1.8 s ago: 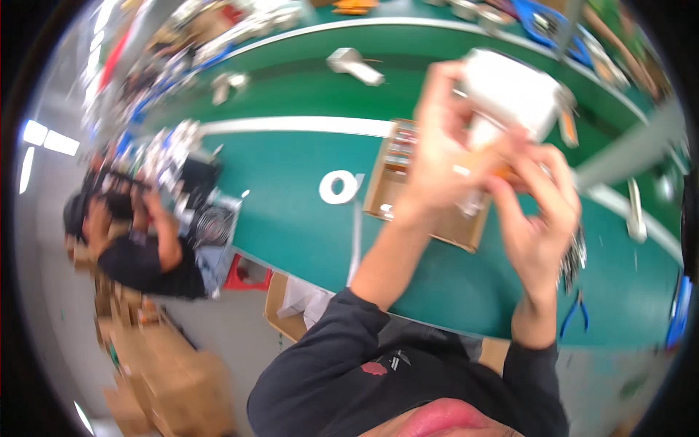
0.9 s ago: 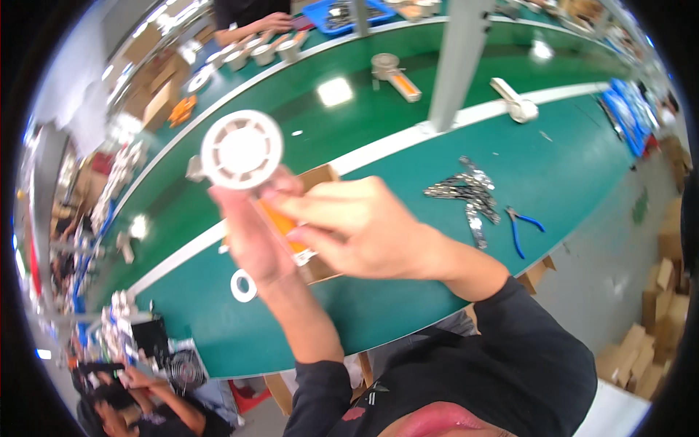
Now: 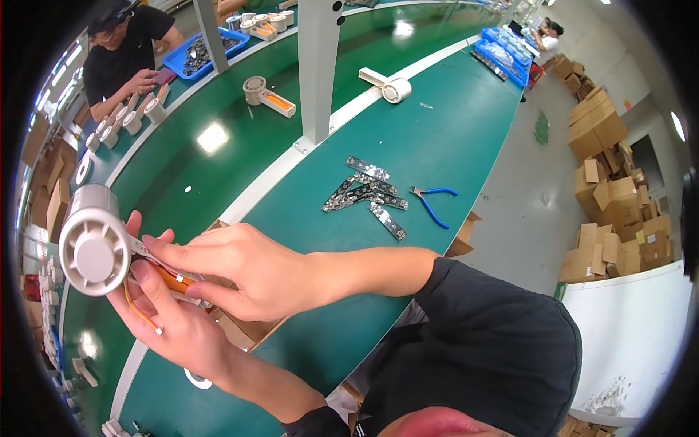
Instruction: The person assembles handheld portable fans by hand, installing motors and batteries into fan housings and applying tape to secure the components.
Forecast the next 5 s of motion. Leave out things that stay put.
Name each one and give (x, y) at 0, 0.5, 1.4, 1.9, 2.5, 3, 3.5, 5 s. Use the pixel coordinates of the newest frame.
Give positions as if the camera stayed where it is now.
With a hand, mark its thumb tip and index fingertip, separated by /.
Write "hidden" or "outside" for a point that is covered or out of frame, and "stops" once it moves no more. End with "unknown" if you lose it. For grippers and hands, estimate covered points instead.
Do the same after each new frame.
white handheld fan housing: (120, 253) (176, 167) (166, 165) (173, 154) stops
white handheld fan housing: (104, 277) (104, 277) (104, 277) (113, 264) (116, 267) (247, 374) hidden (337, 258)
left hand: (130, 262)/(114, 231) (141, 249)/(108, 236) (189, 218)/(189, 226) (198, 226)/(165, 222) outside (400, 368)/(396, 370) (397, 324)/(393, 319) (401, 361)/(403, 351)
right hand: (198, 292)/(150, 243) (203, 212)/(191, 181) (166, 194)/(169, 183) (153, 239)/(150, 227) (140, 229)/(135, 218) (307, 292)/(292, 267) unknown

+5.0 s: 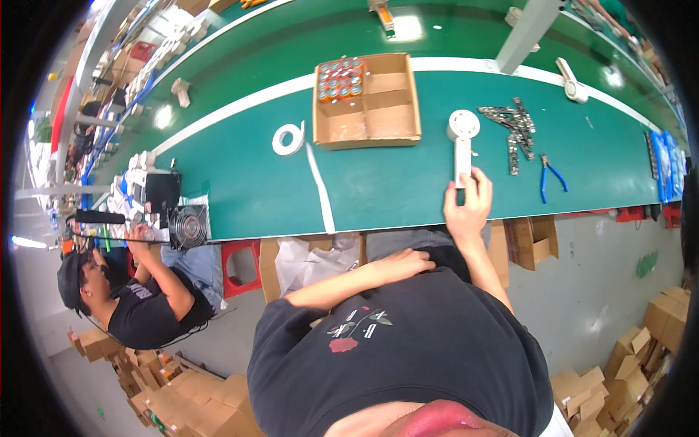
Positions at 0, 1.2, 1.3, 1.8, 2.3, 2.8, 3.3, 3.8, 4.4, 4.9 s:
white handheld fan housing: (571, 83) (567, 83) (569, 84) (570, 132) (569, 140) stops
white tape roll: (287, 139) (285, 140) (285, 139) (269, 138) (304, 176) (264, 207) (286, 184) (306, 185) (309, 181) (301, 184)
left hand: (424, 273)/(432, 269) (280, 169)/(275, 145) (282, 165)/(278, 142) (271, 155)/(271, 147) (331, 192)/(312, 171) (266, 237)/(278, 180) (298, 194)/(302, 174) (309, 191)/(317, 168) (310, 189)/(327, 176) (303, 190)/(320, 183)
right hand: (455, 186)/(463, 174) (557, 93)/(581, 82) (560, 94)/(582, 87) (554, 146)/(578, 128) (358, 196)/(346, 151) (358, 81)/(362, 73) (352, 94)/(352, 84) (349, 91)/(354, 90) (361, 116)/(354, 114) (350, 121)/(351, 115)

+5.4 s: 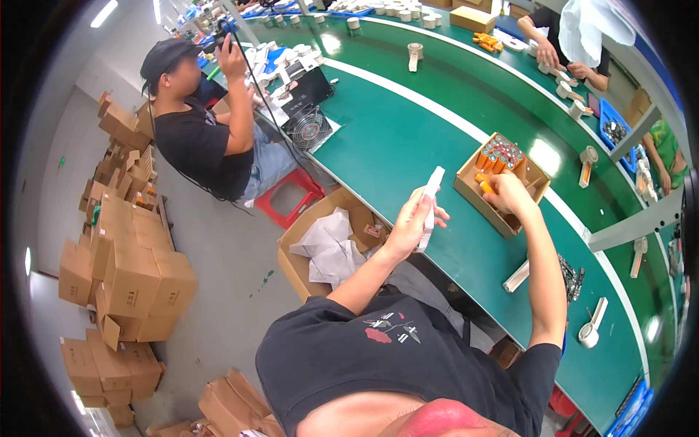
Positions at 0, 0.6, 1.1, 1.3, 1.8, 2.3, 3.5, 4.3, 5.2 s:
white handheld fan housing: (518, 275) (518, 275) (518, 275) (518, 275) (518, 275) (518, 275) (518, 275) (532, 253) (530, 230)
white tape roll: (431, 191) (455, 181) (466, 205) (466, 210) (466, 215) (475, 218) (480, 244) (445, 202) (445, 202)
orange cylindrical battery: (488, 189) (509, 189) (505, 221) (500, 226) (490, 229) (504, 213) (521, 207) (575, 302) (530, 264)
left hand: (426, 193)/(439, 188) (449, 192)/(461, 177) (459, 230)/(463, 211) (457, 236)/(463, 218) (452, 237)/(466, 222) (465, 242)/(473, 226) (472, 263)/(471, 253) (529, 276)/(519, 254) (521, 225)/(519, 229)
right hand: (490, 192)/(495, 188) (519, 189)/(509, 176) (505, 216)/(505, 203) (500, 217)/(499, 204) (488, 223)/(490, 213) (504, 206)/(509, 200) (514, 203)/(534, 203) (583, 303)/(588, 297) (529, 263)/(550, 250)

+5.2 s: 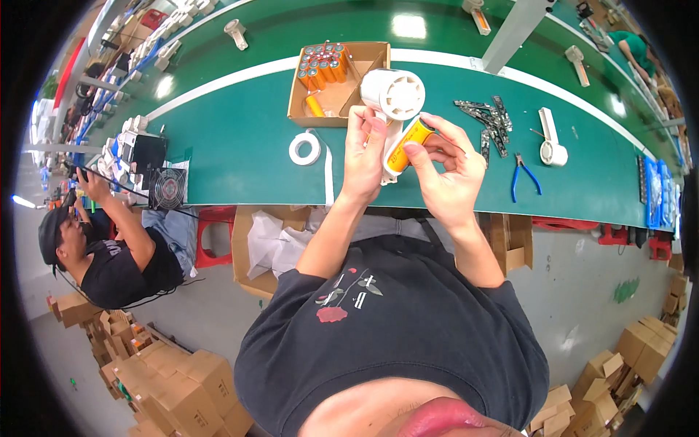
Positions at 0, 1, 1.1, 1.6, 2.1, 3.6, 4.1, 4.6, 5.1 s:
white handheld fan housing: (393, 109) (383, 104) (378, 103) (386, 89) (353, 90) outside outside stops
white tape roll: (305, 149) (305, 149) (305, 149) (305, 149) (305, 149) (305, 149) (305, 149) (304, 152) (289, 140)
orange cylindrical battery: (408, 146) (384, 140) (380, 141) (370, 125) (352, 114) hidden (313, 7) stops
left hand: (373, 114)/(378, 119) (366, 111)/(368, 112) (364, 110)/(366, 112) (393, 126)/(380, 98) (368, 118)/(356, 95) (288, 2)/outside (275, 51)/(278, 66) (304, 173)/(297, 155) (303, 164)/(298, 148)
right hand: (406, 147)/(421, 116) (379, 167)/(380, 123) (378, 168)/(379, 123) (396, 153)/(407, 106) (376, 143)/(376, 117) (421, 158)/(422, 155) (419, 156)/(421, 154) (339, 176)/(339, 151) (328, 157)/(323, 147)

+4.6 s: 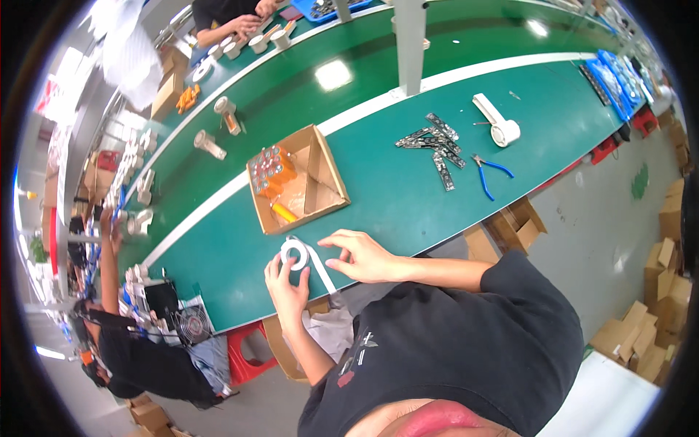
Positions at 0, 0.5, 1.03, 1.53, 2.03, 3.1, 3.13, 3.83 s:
white tape roll: (294, 255) (276, 257) (248, 272) (234, 308) (270, 280) (303, 240) (304, 241) (311, 236)
orange cylindrical battery: (284, 212) (284, 212) (284, 212) (276, 204) (267, 195) (325, 236) (325, 236) (317, 213)
left hand: (303, 271)/(289, 258) (296, 269)/(285, 259) (270, 271)/(260, 262) (245, 306)/(238, 293) (286, 286)/(271, 264) (309, 259)/(307, 248) (308, 260)/(307, 248) (331, 245)/(319, 237)
right hand: (331, 264)/(321, 243) (313, 257)/(305, 249) (322, 296)/(321, 293) (285, 213)/(291, 203) (277, 204)/(262, 187) (316, 237)/(311, 222) (316, 237)/(310, 222) (306, 213)/(307, 200)

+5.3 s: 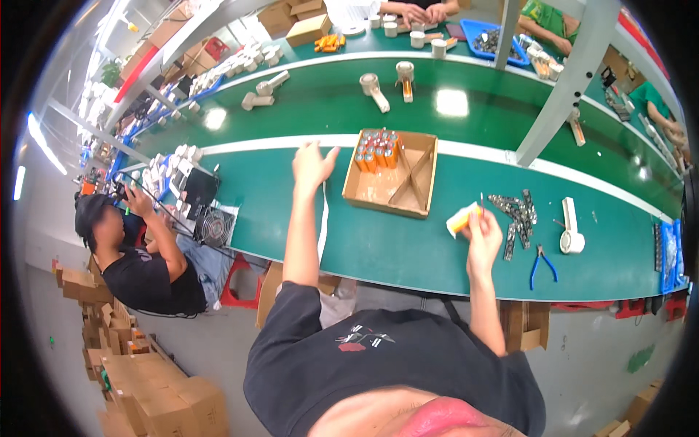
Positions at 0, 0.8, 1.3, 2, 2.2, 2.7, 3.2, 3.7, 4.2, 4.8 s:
white handheld fan housing: (374, 91) (356, 61) (355, 186) (389, 210) (391, 209) (401, 208) (404, 195) (391, 186) (333, 104) (352, 79)
orange cylindrical battery: (463, 220) (468, 248) (424, 244) (398, 247) (397, 245) (401, 237) (402, 226) (392, 215) hidden hidden
left hand: (338, 151)/(319, 141) (374, 83)/(362, 80) (337, 186)/(348, 178) (371, 207)/(377, 202) (375, 206)/(379, 201) (385, 205)/(389, 202) (398, 220)/(386, 194) (389, 204)/(391, 187) (331, 106)/(334, 106) (332, 89)/(326, 90)
right hand: (472, 212)/(471, 207) (475, 244)/(483, 237) (430, 239)/(439, 220) (394, 246)/(407, 232) (393, 246)/(403, 234) (395, 253)/(397, 225) (401, 246)/(407, 211) (395, 234)/(402, 199) (449, 252)/(451, 248) (457, 252)/(460, 252)

